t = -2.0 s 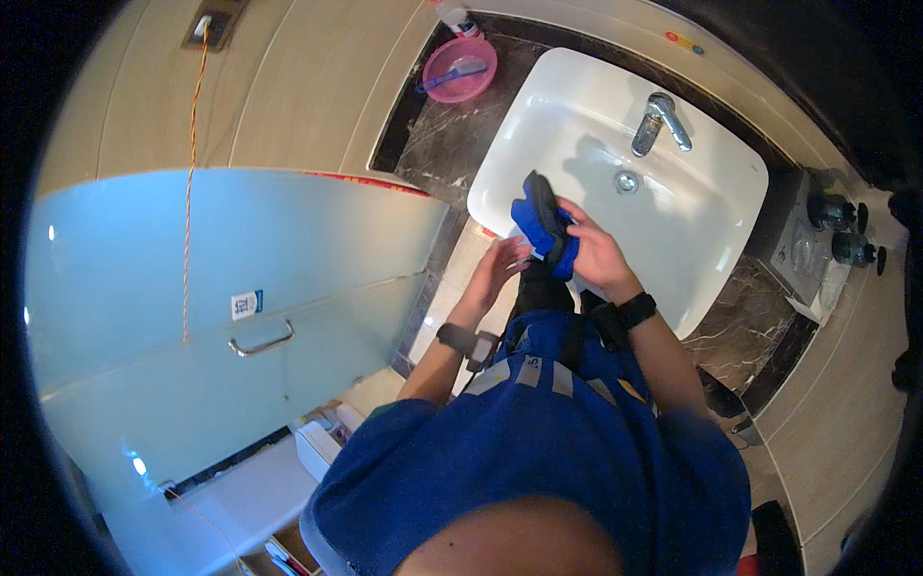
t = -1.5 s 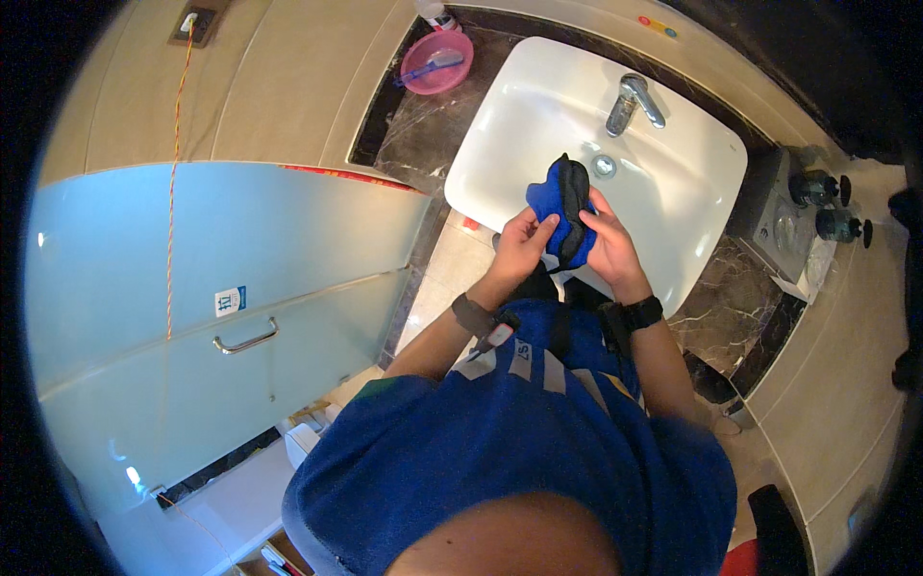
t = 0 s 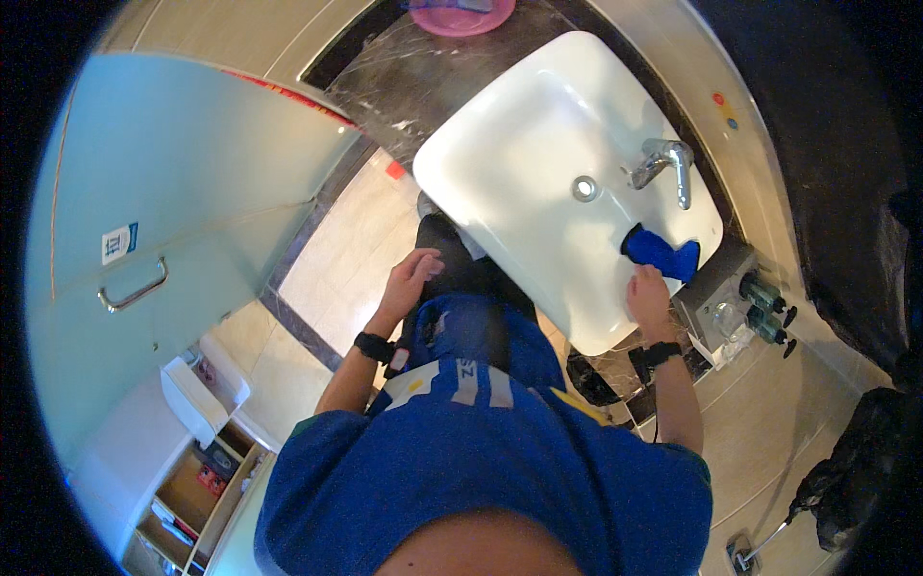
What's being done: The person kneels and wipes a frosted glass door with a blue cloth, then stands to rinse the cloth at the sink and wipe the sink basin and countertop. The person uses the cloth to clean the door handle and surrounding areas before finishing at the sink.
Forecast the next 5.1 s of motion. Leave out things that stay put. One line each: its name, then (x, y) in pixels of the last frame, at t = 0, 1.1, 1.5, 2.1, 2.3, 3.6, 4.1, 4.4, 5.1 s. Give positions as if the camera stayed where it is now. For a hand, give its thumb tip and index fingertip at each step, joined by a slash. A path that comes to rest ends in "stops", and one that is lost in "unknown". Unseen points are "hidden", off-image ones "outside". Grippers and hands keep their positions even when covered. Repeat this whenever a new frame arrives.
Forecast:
blue and grey cloth: (660, 253) (595, 152) (573, 124) (641, 248) (548, 216) (481, 199) (566, 190) (596, 188) (600, 191)
left hand: (429, 257)/(438, 256) (395, 232)/(410, 237) (362, 222)/(377, 226) (350, 236)/(366, 240) (342, 243)/(357, 246) (452, 196)/(466, 203) (557, 177)/(570, 176) (592, 176)/(598, 174) (585, 172)/(586, 164)
right hand: (634, 276)/(639, 267) (584, 169)/(587, 151) (544, 123)/(552, 118) (615, 228)/(624, 249) (539, 199)/(542, 224) (463, 188)/(466, 204) (575, 220)/(571, 230) (683, 203)/(670, 188) (638, 209)/(627, 201)

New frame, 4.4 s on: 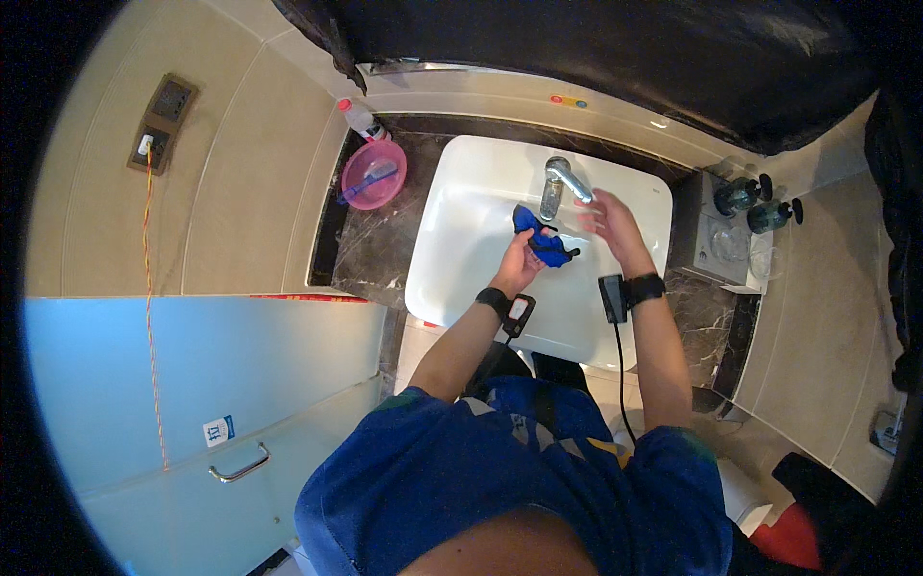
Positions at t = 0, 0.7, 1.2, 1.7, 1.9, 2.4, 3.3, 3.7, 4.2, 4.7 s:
blue and grey cloth: (544, 239) (553, 238) (549, 247) (534, 257) (517, 245) (542, 241) (539, 267) (539, 261) (543, 245) (532, 266)
left hand: (533, 233)/(538, 229) (532, 234)/(531, 227) (542, 226)/(551, 234) (518, 229)/(529, 245) (517, 233)/(531, 246) (533, 228)/(542, 234) (534, 244)/(544, 251) (534, 235)/(544, 244) (537, 230)/(543, 231) (529, 243)/(542, 253)
right hand: (599, 196)/(586, 194) (590, 228)/(578, 230) (555, 240)/(553, 245) (531, 232)/(535, 240) (527, 233)/(530, 237) (544, 245)/(552, 234) (542, 243)/(545, 250) (547, 232)/(544, 238) (567, 241)/(564, 237) (545, 239)/(544, 245)

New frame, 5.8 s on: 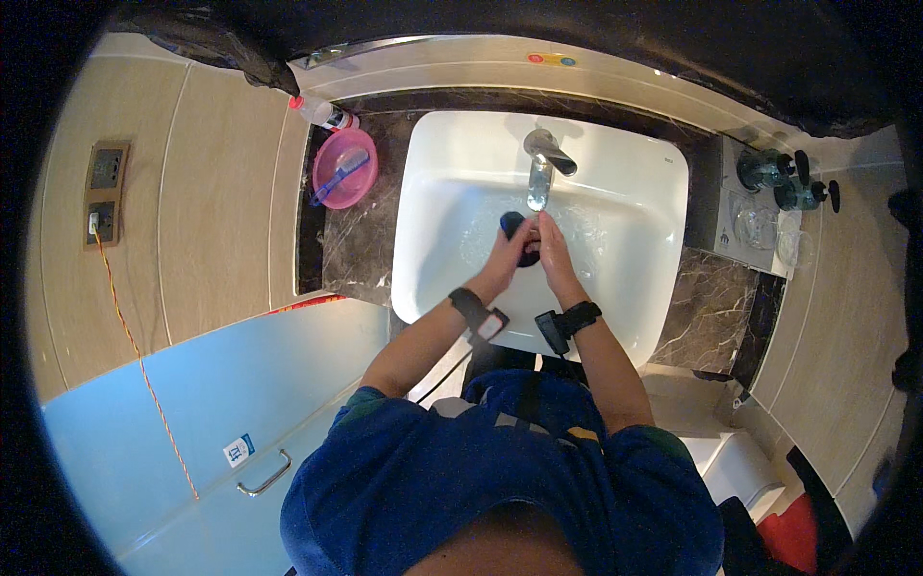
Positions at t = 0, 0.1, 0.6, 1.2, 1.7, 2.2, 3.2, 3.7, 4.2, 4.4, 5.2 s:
blue and grey cloth: (521, 238) (521, 236) (534, 242) (542, 230) (533, 233) (539, 237) (542, 224) (531, 256) (564, 247) (564, 262) (532, 215)
left hand: (521, 221)/(530, 225) (513, 212)/(533, 220) (529, 211)/(533, 223) (525, 214)/(534, 231) (527, 214)/(536, 219) (527, 206)/(527, 207) (549, 209)/(552, 211) (545, 264)/(553, 260) (565, 253)/(571, 220) (553, 257)/(564, 226) (544, 201)/(541, 199)
right hand: (540, 218)/(529, 220) (543, 220)/(539, 212) (535, 225)/(539, 228) (541, 217)/(541, 220) (540, 220)/(541, 226) (554, 209)/(544, 207) (598, 205)/(568, 165) (580, 263)/(540, 251) (569, 257)/(571, 250) (551, 273)/(561, 276) (592, 204)/(584, 186)

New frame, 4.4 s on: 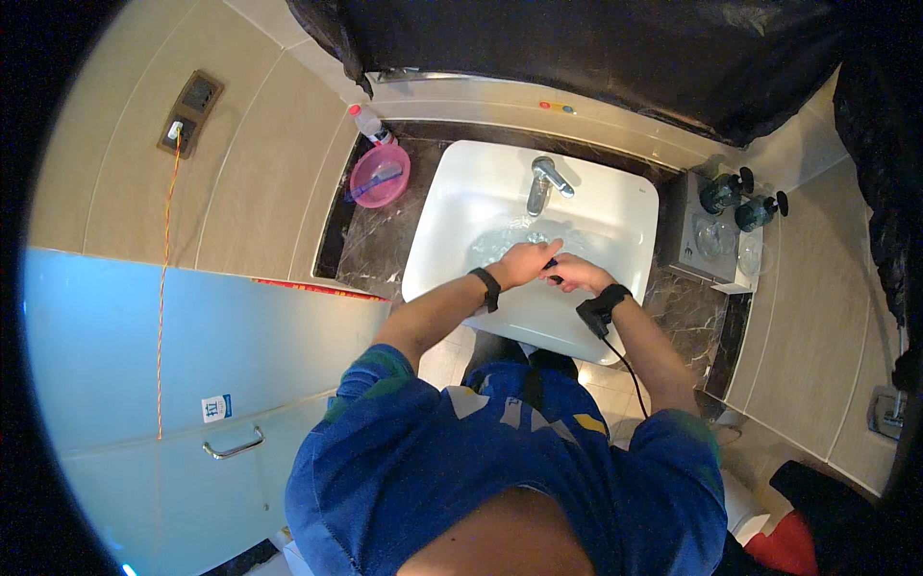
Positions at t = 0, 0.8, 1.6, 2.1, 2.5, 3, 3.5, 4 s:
blue and grey cloth: (552, 269) (530, 234) (518, 236) (545, 235) (478, 239) (526, 237) (552, 236) (534, 242)
left hand: (544, 266)/(555, 241) (541, 222)/(539, 222) (520, 221)/(526, 232) (541, 220)/(546, 225) (479, 230)/(486, 230) (533, 225)/(535, 230) (562, 226)/(562, 231) (543, 250)/(542, 248)
right hand: (541, 275)/(549, 281) (577, 218)/(573, 207) (530, 218)/(520, 224) (581, 252)/(573, 246) (514, 220)/(508, 226) (564, 229)/(558, 226) (582, 216)/(563, 183) (574, 249)/(546, 226)

